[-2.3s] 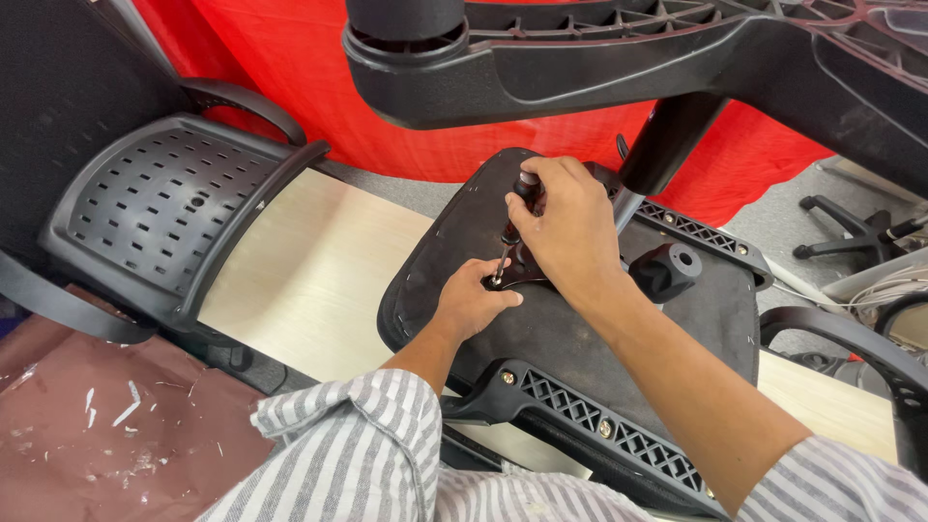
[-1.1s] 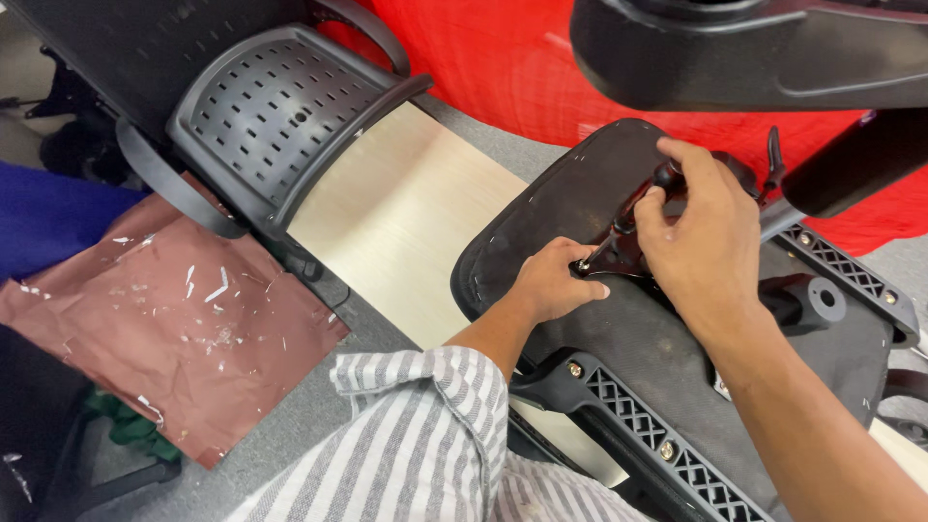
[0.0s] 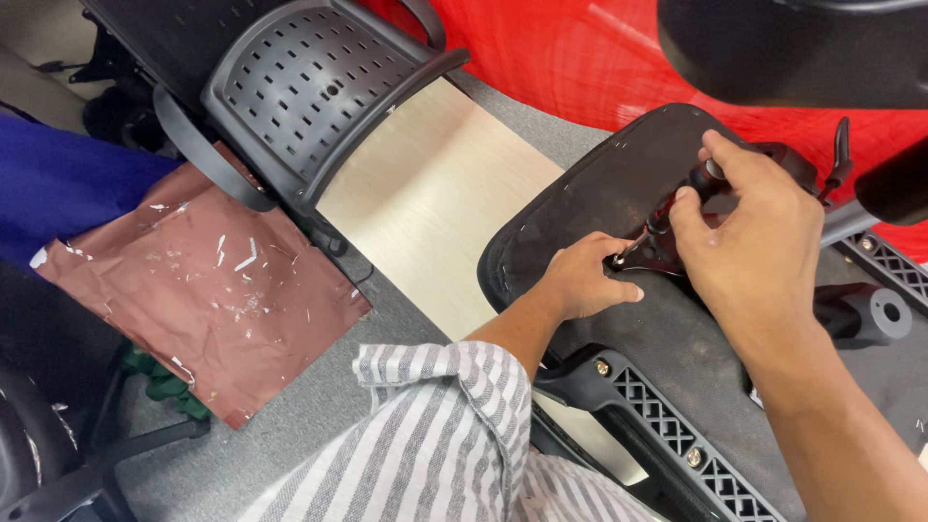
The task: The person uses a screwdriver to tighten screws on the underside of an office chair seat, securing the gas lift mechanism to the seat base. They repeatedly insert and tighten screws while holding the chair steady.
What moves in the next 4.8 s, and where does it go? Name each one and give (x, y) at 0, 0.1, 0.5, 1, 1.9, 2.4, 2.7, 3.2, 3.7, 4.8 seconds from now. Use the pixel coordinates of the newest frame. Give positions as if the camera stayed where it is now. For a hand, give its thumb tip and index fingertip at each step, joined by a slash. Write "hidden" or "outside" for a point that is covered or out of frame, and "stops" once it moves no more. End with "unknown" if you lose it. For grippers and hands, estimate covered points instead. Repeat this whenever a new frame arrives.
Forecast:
red and black screwdriver: (661, 218) (660, 218) (666, 220) (669, 217) (663, 230) (671, 226) (686, 217) (688, 216) (689, 213) (704, 222)
right hand: (684, 192)/(707, 134) (680, 197)/(703, 142) (697, 196)/(723, 149) (683, 181)/(708, 154) (678, 199)/(707, 168) (670, 202)/(719, 156) (683, 226)/(737, 135) (665, 225)/(729, 147) (675, 235)/(751, 145) (737, 205)/(768, 140)

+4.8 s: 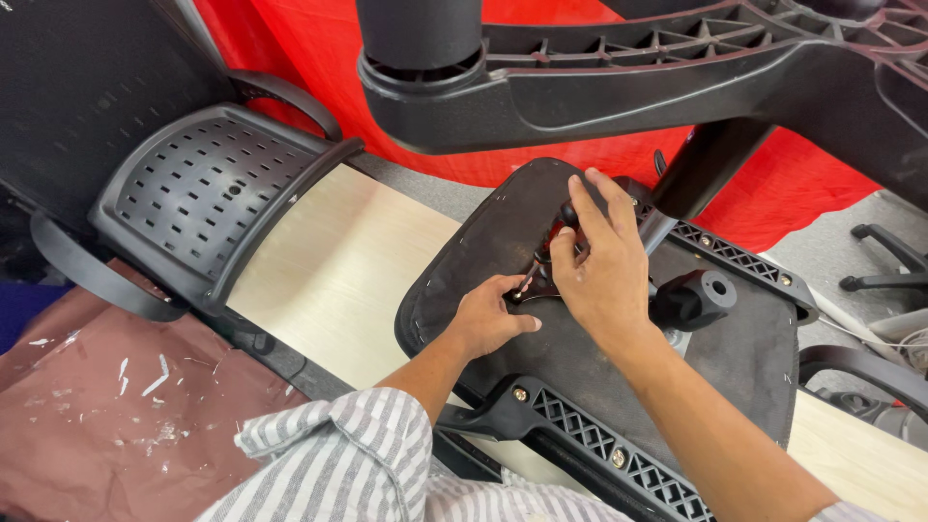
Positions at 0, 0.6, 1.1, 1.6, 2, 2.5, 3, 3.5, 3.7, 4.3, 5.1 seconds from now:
right hand: (566, 233)/(572, 182) (559, 230)/(565, 195) (564, 228)/(574, 190) (540, 223)/(588, 220) (541, 215)/(581, 232) (558, 220)/(566, 181) (529, 245)/(558, 176) (542, 252)/(577, 167) (540, 252)/(581, 176) (530, 263)/(571, 185) (519, 252)/(541, 177)

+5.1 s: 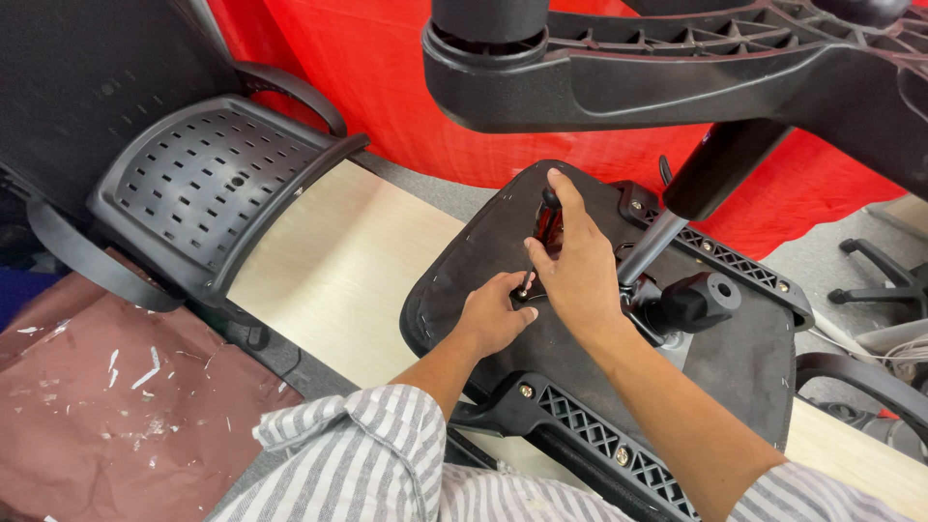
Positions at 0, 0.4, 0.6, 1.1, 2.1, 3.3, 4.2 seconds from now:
red and black screwdriver: (541, 236) (539, 245) (543, 250) (558, 253) (541, 257) (534, 237) (548, 243)
left hand: (532, 315)/(529, 278) (530, 311)/(529, 278) (530, 311)/(530, 279) (531, 311)/(531, 280) (535, 282)/(528, 276) (513, 302)/(526, 288) (532, 294)/(529, 282)
right hand: (530, 247)/(554, 173) (552, 221)/(556, 187) (552, 221)/(568, 197) (563, 217)/(598, 218) (554, 211)/(571, 234) (530, 252)/(555, 174) (540, 256)/(583, 186)

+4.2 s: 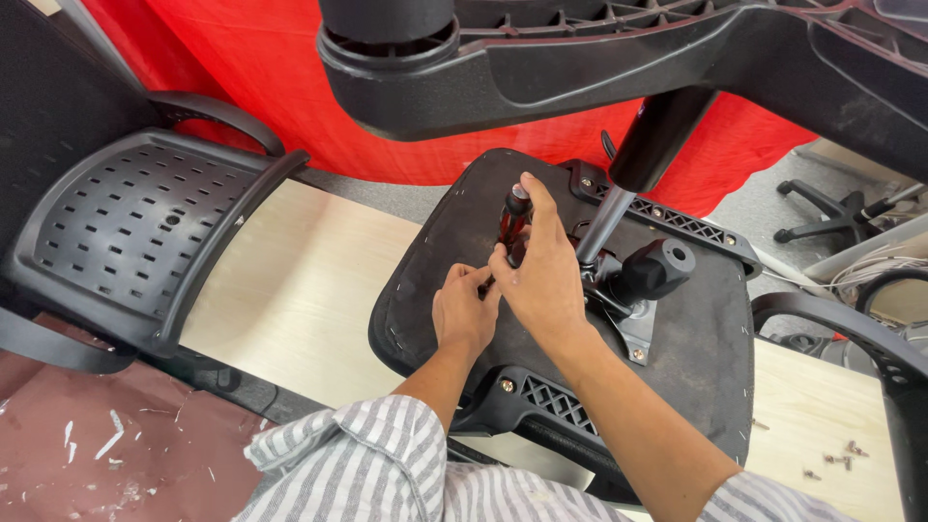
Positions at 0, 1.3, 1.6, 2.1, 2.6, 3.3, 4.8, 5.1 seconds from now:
right hand: (500, 251)/(530, 176) (498, 260)/(526, 172) (495, 253)/(532, 176) (522, 211)/(525, 165) (510, 215)/(548, 200) (512, 223)/(535, 165) (492, 215)/(515, 201) (511, 241)/(536, 177)

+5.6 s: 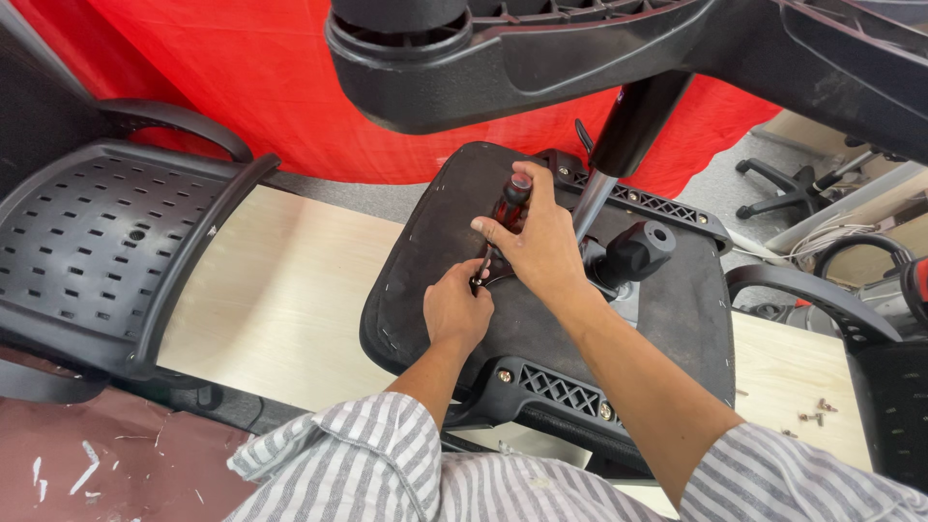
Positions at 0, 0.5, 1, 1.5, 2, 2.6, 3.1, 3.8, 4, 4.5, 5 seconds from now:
left hand: (480, 290)/(482, 265) (481, 287)/(483, 265) (483, 287)/(482, 267) (492, 273)/(483, 266) (487, 273)/(482, 259) (476, 283)/(482, 249) (479, 277)/(475, 243) (492, 272)/(483, 264) (488, 274)/(481, 265) (485, 273)/(484, 263) (484, 279)/(477, 257)
right hand: (474, 223)/(518, 161) (492, 238)/(516, 174) (468, 235)/(496, 171) (472, 223)/(516, 179) (484, 222)/(507, 188) (488, 219)/(530, 135) (500, 186)/(501, 144) (487, 194)/(530, 179) (487, 190)/(535, 175) (501, 217)/(488, 186) (500, 209)/(538, 217)

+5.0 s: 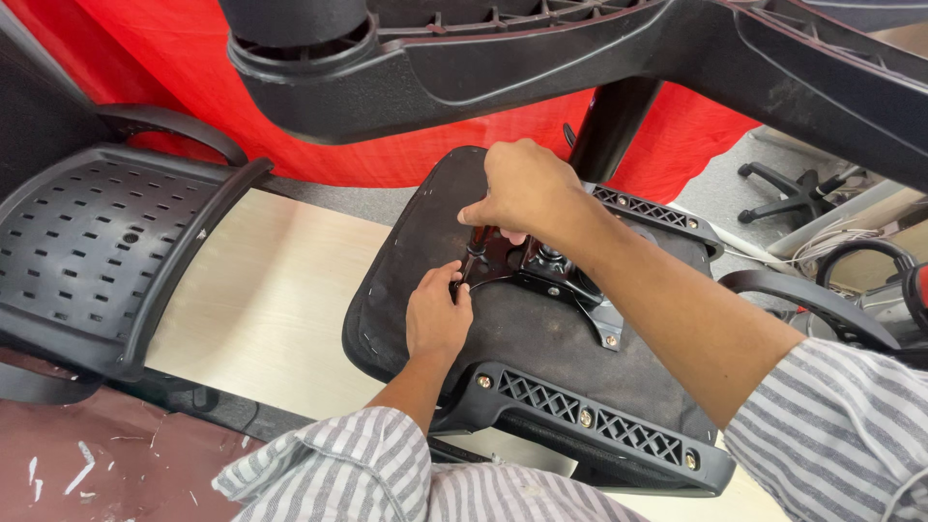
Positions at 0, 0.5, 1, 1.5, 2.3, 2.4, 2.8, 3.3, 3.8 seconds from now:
red and black screwdriver: (477, 238) (471, 240) (467, 246) (469, 249) (459, 247) (461, 242) (467, 251) stops
left hand: (464, 288)/(457, 266) (468, 280)/(462, 276) (468, 280)/(463, 280) (467, 284)/(462, 275) (463, 282)/(465, 272) (465, 283)/(463, 275) (466, 283)/(460, 269) (464, 282)/(465, 269) (461, 307)/(385, 255)
right hand: (472, 219)/(511, 227) (482, 264)/(491, 229) (490, 253)/(464, 248) (477, 243)/(489, 237) (480, 246)/(468, 245) (480, 247)/(464, 244) (483, 246)/(488, 232) (496, 244)/(477, 232) (486, 250)/(480, 237)

